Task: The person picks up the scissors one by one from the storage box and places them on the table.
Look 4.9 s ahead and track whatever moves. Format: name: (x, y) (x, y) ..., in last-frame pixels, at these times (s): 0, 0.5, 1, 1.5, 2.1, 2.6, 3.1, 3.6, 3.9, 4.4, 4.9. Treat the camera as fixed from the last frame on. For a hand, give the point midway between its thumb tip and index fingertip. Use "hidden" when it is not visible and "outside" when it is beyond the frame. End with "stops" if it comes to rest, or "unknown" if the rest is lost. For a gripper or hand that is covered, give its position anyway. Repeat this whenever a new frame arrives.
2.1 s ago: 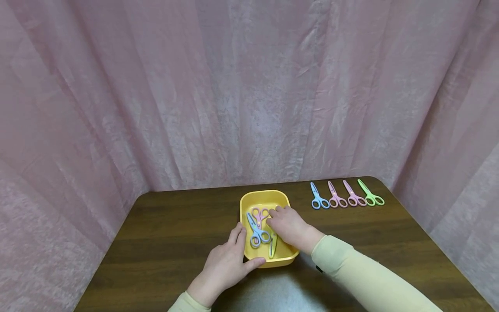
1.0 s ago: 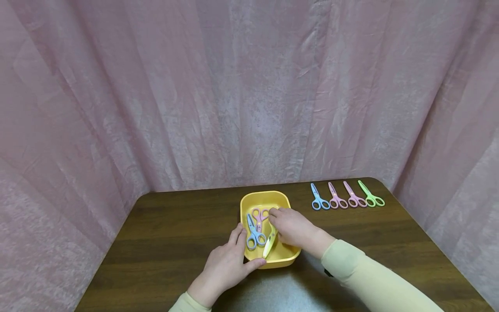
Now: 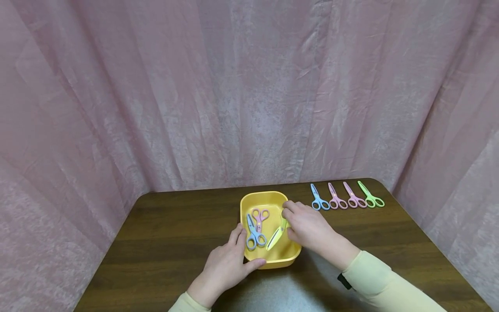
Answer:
yellow scissors: (281, 230) (293, 225) (307, 226) (321, 231) (332, 241) (335, 249) (335, 249) (335, 249) (335, 248) (335, 246) (335, 244)
right hand: (286, 221) (298, 221) (314, 225) (326, 231) (337, 243) (341, 248) stops

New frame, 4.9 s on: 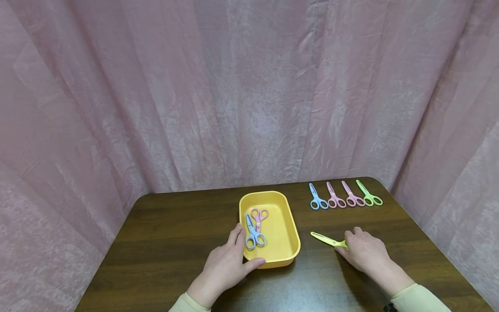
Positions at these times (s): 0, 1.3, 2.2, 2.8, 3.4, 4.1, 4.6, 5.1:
yellow scissors: (334, 243) (331, 242) (331, 242) (331, 242) (331, 242) (337, 237) (344, 234) (352, 232)
right hand: (339, 246) (327, 257) (324, 269) (326, 267) (326, 267) (331, 261) (337, 255) (343, 252)

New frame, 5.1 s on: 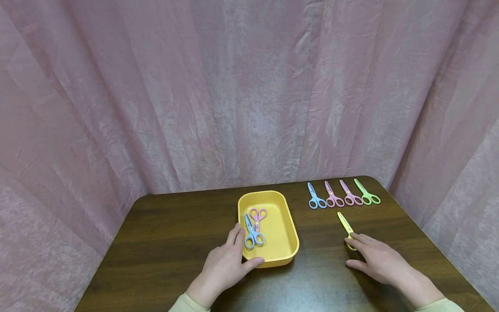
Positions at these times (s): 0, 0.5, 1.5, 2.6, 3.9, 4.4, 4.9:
yellow scissors: (350, 231) (358, 229) (376, 228) (386, 226) stops
right hand: (342, 250) (350, 248) (366, 244) (376, 242) stops

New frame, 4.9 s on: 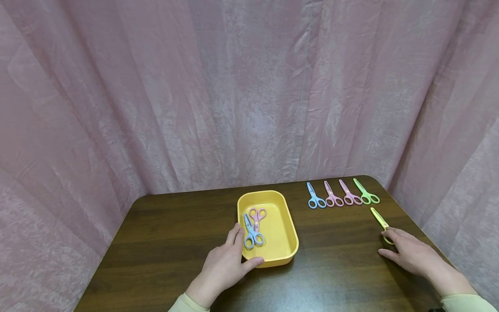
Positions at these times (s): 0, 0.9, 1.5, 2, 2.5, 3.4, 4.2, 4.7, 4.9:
right hand: (376, 241) (364, 231) (347, 230) (331, 229) (316, 230) (291, 231) (278, 232) (271, 234) (268, 235)

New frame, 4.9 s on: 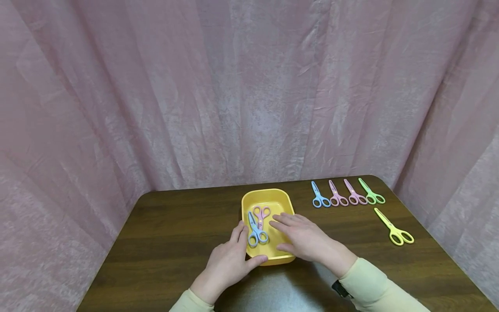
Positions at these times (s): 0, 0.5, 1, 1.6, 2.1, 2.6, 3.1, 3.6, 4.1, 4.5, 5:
right hand: (272, 234) (266, 234) (263, 234) (256, 239) (257, 243) (264, 239) (257, 240) (262, 240) (264, 240) stops

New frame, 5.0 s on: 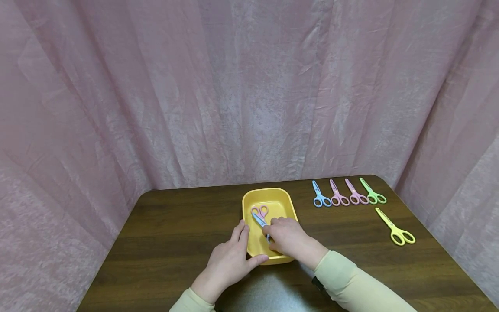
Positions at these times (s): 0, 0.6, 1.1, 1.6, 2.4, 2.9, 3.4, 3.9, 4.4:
blue scissors: (266, 226) (266, 225) (267, 223) (270, 222) (278, 217) (287, 213) (301, 212) (317, 213) (328, 217)
right hand: (268, 242) (267, 240) (268, 238) (269, 236) (276, 232) (284, 227) (297, 226) (313, 229) (323, 232)

